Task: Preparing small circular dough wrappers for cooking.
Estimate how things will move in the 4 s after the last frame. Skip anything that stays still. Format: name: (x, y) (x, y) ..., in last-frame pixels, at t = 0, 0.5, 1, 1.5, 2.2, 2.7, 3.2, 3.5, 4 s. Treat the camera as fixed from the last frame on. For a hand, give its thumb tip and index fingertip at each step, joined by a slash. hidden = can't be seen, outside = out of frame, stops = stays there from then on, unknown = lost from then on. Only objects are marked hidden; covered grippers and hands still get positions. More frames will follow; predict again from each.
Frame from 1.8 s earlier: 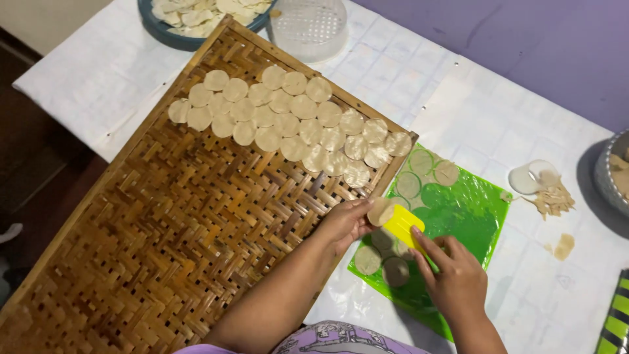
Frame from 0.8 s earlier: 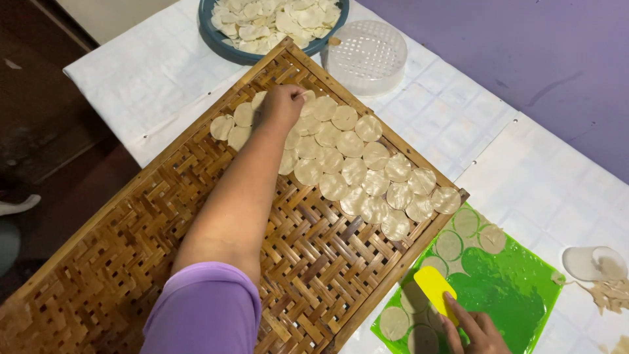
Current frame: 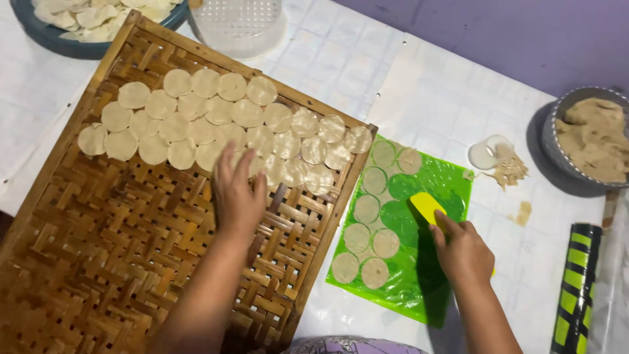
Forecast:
yellow plastic spatula: (430, 210) (434, 173) (429, 183) (425, 186) (408, 243) (439, 256) (422, 258) (396, 252) (406, 237)
round dough wrapper: (409, 160) (409, 160) (409, 160) (409, 173) (382, 230) (414, 242) (392, 242) (356, 223) (176, 88)
left hand: (261, 173)/(252, 151) (321, 249)/(326, 231) (319, 250)/(325, 233) (325, 243)/(327, 228) (367, 224)/(368, 217) (374, 255)/(369, 234) (379, 239)/(381, 232) (356, 224)/(355, 217) (171, 87)/(172, 83)
right hand: (433, 230)/(438, 217) (435, 192)/(448, 171) (432, 196)/(435, 194) (426, 207)/(432, 188) (415, 266)/(418, 242) (442, 284)/(450, 257) (431, 284)/(434, 258) (404, 280)/(406, 253) (411, 262)/(417, 239)

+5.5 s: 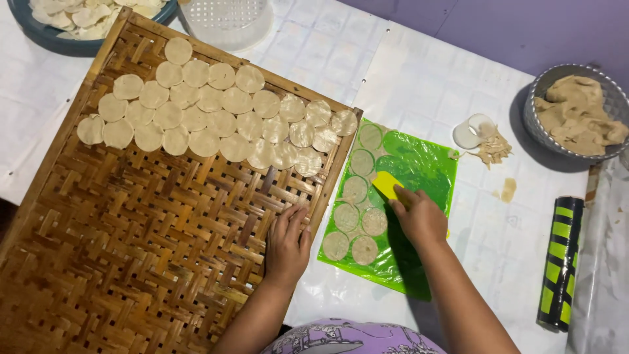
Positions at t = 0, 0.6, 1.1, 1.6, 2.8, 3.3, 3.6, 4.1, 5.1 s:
yellow plastic spatula: (390, 188) (391, 158) (393, 134) (425, 209) (461, 203) (401, 237) (398, 231) (381, 231) (384, 229)
round dough wrapper: (374, 221) (374, 221) (374, 221) (374, 221) (374, 221) (374, 221) (373, 220) (353, 218) (126, 85)
small dough scrap: (380, 153) (377, 149) (380, 127) (408, 200) hidden hidden hidden hidden hidden
left hand: (309, 227)/(309, 209) (307, 224)/(309, 209) (307, 224)/(310, 209) (307, 225)/(311, 210) (308, 225)/(313, 210) (308, 226)/(312, 212) (306, 225)/(308, 210) (365, 232)/(351, 220) (112, 75)/(114, 76)
right hand: (393, 205)/(396, 192) (392, 173)/(396, 161) (392, 149)/(398, 138) (426, 231)/(431, 211) (472, 224)/(473, 210) (410, 252)/(409, 239) (407, 247)/(407, 232) (391, 247)/(389, 232) (398, 245)/(400, 228)

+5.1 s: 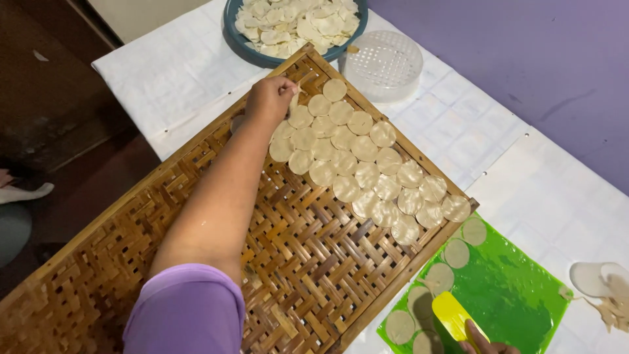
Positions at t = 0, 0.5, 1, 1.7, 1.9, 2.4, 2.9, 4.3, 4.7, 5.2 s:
yellow plastic spatula: (455, 317) (458, 319) (487, 288) (476, 323) (481, 318) (469, 302) (479, 317) (482, 323) (611, 312) outside
round dough wrapper: (294, 98) (299, 90) (305, 91) stops
small dough scrap: hidden hidden (436, 283) (436, 283) (436, 283) hidden hidden (450, 292) (595, 283) hidden
left hand: (294, 90)/(294, 91) (287, 83)/(289, 89) (317, 115)/(303, 90) (423, 285)/(431, 283) (426, 293)/(433, 289) (393, 312)/(406, 309) (428, 281)/(426, 271) (464, 302)/(489, 292) (434, 315)/(453, 296) (412, 313)/(426, 301)
right hand: (466, 341)/(475, 325) (466, 343)/(475, 328) (491, 312)/(498, 300) (485, 347)/(489, 332) (487, 339)/(488, 326) (474, 326)/(480, 314) (486, 343)/(491, 328) (489, 348)/(497, 334) (600, 332)/(601, 326) outside

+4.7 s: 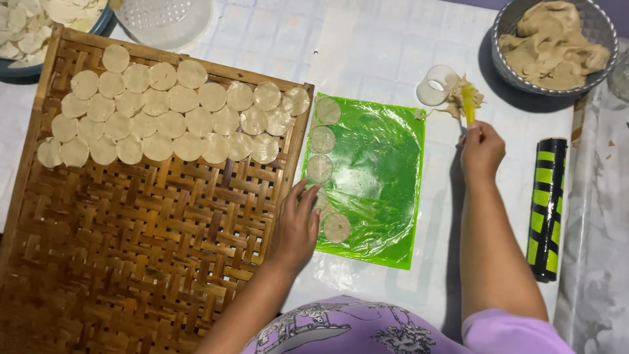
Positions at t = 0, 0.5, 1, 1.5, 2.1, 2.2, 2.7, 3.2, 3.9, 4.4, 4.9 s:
yellow plastic spatula: (469, 106) (401, 198) (370, 234) (358, 226) (342, 230) (345, 230) (352, 228) (369, 216) (346, 209) (479, 138) (477, 124)
round dough wrapper: (336, 228) (336, 228) (336, 228) (335, 220) (295, 217) (276, 214) (238, 170) (235, 168) (226, 170) stops
small dough scrap: (332, 204) (332, 204) (332, 204) (332, 204) (332, 204) (332, 204) (332, 204) (332, 204) (333, 201) (473, 115) hidden
left hand: (316, 208)/(318, 183) (301, 218)/(305, 201) (304, 225)/(310, 209) (302, 218)/(310, 209) (292, 222)/(292, 215) (273, 218)/(275, 211) (223, 172)/(225, 167) (223, 166)/(223, 168) (280, 214)/(277, 205) (282, 223)/(280, 214) (280, 223)/(277, 211)
right hand: (469, 128)/(468, 123) (421, 215)/(419, 204) (387, 244)/(379, 233) (375, 239)/(370, 228) (363, 246)/(358, 233) (365, 245)/(360, 231) (372, 246)/(369, 231) (388, 233)/(385, 220) (361, 225)/(358, 210) (474, 163)/(496, 144) (474, 129)/(490, 138)

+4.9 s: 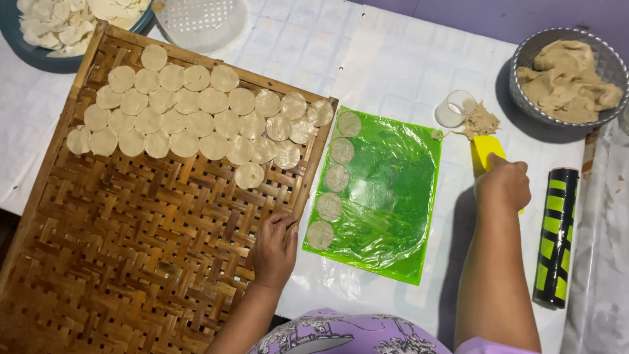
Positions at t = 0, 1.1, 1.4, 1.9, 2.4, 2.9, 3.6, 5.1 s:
yellow plastic spatula: (488, 153) (358, 223) (351, 221) (333, 218) (331, 233) (342, 229) (356, 220) (342, 196)
round dough wrapper: (329, 206) (329, 206) (329, 206) (313, 211) (286, 215) (235, 176) (223, 171) (223, 166)
round dough wrapper: (337, 178) (337, 178) (337, 178) (337, 178) (337, 178) (337, 178) (337, 178) (322, 198)
left hand: (295, 230)/(293, 218) (295, 229)/(295, 222) (293, 229)/(294, 221) (286, 204)/(309, 215) (288, 212)/(288, 208) (226, 176)/(225, 168) (216, 163)/(200, 156) (293, 184)/(321, 194)
right hand: (486, 158)/(500, 168) (365, 241)/(370, 225) (361, 240)/(364, 224) (348, 242)/(348, 220) (346, 253)/(344, 228) (355, 251)/(357, 228) (366, 242)/(371, 221) (354, 218)/(354, 196)

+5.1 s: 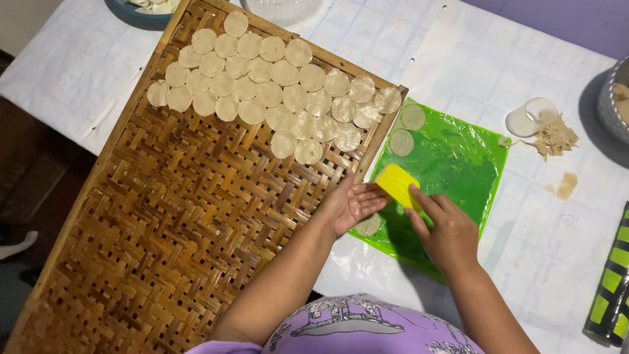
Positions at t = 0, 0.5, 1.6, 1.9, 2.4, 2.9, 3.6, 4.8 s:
yellow plastic spatula: (400, 187) (385, 208) (407, 209) (432, 213) (394, 229) (390, 228) (382, 225) (383, 220)
round dough wrapper: (378, 187) (337, 177) (262, 133) stops
round dough wrapper: (368, 224) (368, 224) (368, 224) (368, 224) (368, 224) (366, 219) (356, 219) (241, 133)
left hand: (348, 170)/(374, 184) (339, 178)/(341, 172) (252, 129)/(254, 128) (244, 126)/(246, 118) (323, 189)/(325, 175) (330, 196)/(335, 184) (344, 207)/(352, 209) (226, 127)/(229, 124)
right hand: (409, 210)/(413, 189) (397, 229)/(400, 208) (415, 234)/(422, 212) (436, 236)/(443, 216) (409, 254)/(406, 234) (404, 250)/(400, 231) (400, 247)/(396, 224) (393, 244)/(396, 221)

